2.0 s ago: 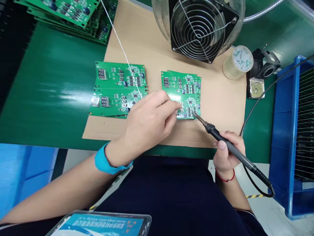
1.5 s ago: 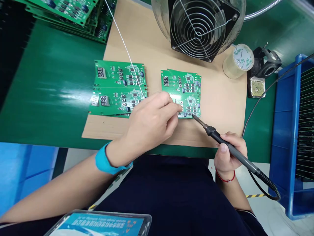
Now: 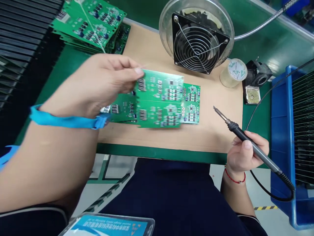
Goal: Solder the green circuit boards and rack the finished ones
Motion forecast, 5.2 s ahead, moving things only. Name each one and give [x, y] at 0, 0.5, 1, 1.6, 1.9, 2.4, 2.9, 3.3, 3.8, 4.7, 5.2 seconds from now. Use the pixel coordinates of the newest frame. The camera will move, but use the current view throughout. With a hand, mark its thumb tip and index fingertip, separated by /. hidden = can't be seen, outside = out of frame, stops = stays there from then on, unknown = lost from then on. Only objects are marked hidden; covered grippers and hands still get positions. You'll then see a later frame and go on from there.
soldering iron: [249, 142] [243, 109] [237, 92] [233, 93] [234, 94] [233, 94] [232, 95] [232, 95] [232, 95] [224, 97] [236, 111]
solder wire: [92, 28] [39, 3] [141, 25] [143, 38] [145, 41] [138, 48] [143, 45] [147, 48] [147, 49] [133, 15] outside
green circuit board: [159, 100] [123, 98] stops
left hand: [145, 75]/[146, 79] [116, 61]/[117, 57] [179, 85]/[182, 88] [187, 85]/[185, 90] [187, 88]/[184, 92] [180, 86]/[183, 86] [183, 87]/[183, 89] [189, 87]/[189, 91] [190, 88]/[190, 90] [196, 93]/[193, 96] [170, 112]/[175, 113]
right hand: [242, 142]/[245, 132] [242, 107]/[238, 103] [235, 90]/[230, 90] [230, 90]/[226, 90] [231, 91]/[228, 91] [231, 91]/[228, 90] [230, 93]/[228, 91] [230, 94]/[227, 92] [229, 92]/[227, 91] [212, 99]/[213, 86] [235, 110]/[231, 105]

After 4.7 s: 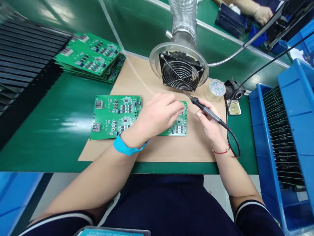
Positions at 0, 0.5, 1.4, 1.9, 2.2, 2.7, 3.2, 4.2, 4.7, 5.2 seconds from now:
soldering iron: [206, 110] [217, 122] [217, 128] [217, 129] [218, 128] [221, 123] [206, 128] [202, 129] [203, 129] [205, 132]
solder wire: [125, 56] [94, 47] [120, 85] [124, 87] [121, 81] [110, 68] [124, 57] [129, 71] [133, 76] [136, 77]
left hand: [180, 109]/[179, 111] [158, 126]/[163, 128] [158, 122]/[163, 123] [164, 123]/[168, 124] [159, 109]/[163, 110] [163, 108]/[162, 102] [152, 105]/[159, 106] [156, 102]/[163, 105] [164, 106]/[168, 111] [164, 107]/[168, 111]
right hand: [195, 113]/[196, 102] [216, 121]/[213, 117] [215, 126]/[211, 126] [214, 126]/[210, 127] [217, 126]/[214, 125] [222, 121]/[220, 121] [199, 128]/[200, 125] [195, 128]/[196, 124] [195, 129]/[197, 126] [197, 131]/[198, 128]

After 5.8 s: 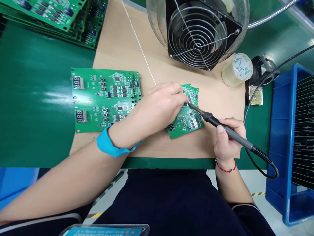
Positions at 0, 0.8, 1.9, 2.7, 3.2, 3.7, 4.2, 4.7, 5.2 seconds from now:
soldering iron: [226, 129] [234, 129] [227, 129] [229, 130] [231, 132] [232, 134] [230, 132] [234, 132] [236, 131]
solder wire: [138, 42] [118, 45] [138, 44] [134, 47] [144, 44] [152, 52] [144, 49] [129, 46] [78, 32]
green circuit board: [183, 112] [177, 96] [176, 93] stops
left hand: [183, 99]/[183, 104] [182, 114]/[186, 115] [180, 96]/[188, 96] [182, 97]/[189, 95] [178, 98]/[191, 95] [185, 105]/[200, 95] [181, 100]/[196, 88] [176, 91]/[189, 83] [165, 87]/[152, 70]
right hand: [216, 126]/[219, 123] [225, 127]/[227, 123] [217, 126]/[220, 122] [219, 127]/[222, 125] [221, 128]/[224, 126] [221, 129]/[223, 127] [221, 127]/[223, 125] [224, 128]/[226, 124] [227, 129]/[229, 124]

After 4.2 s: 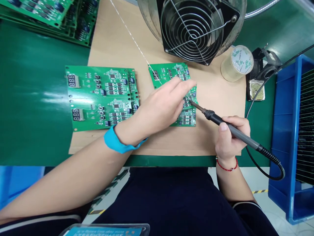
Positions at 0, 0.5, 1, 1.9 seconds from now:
soldering iron: [229, 128] [233, 128] [235, 127] [247, 126]
solder wire: [135, 42] [118, 38] [67, 27] hidden
green circuit board: [173, 90] [173, 90] [175, 90] [165, 91]
left hand: [178, 97]/[193, 84] [172, 86]/[186, 78] [162, 84]/[148, 66] [133, 59]/[131, 60]
right hand: [219, 124]/[222, 121] [222, 124]/[225, 120] [226, 125]/[228, 120] [243, 124]/[244, 121]

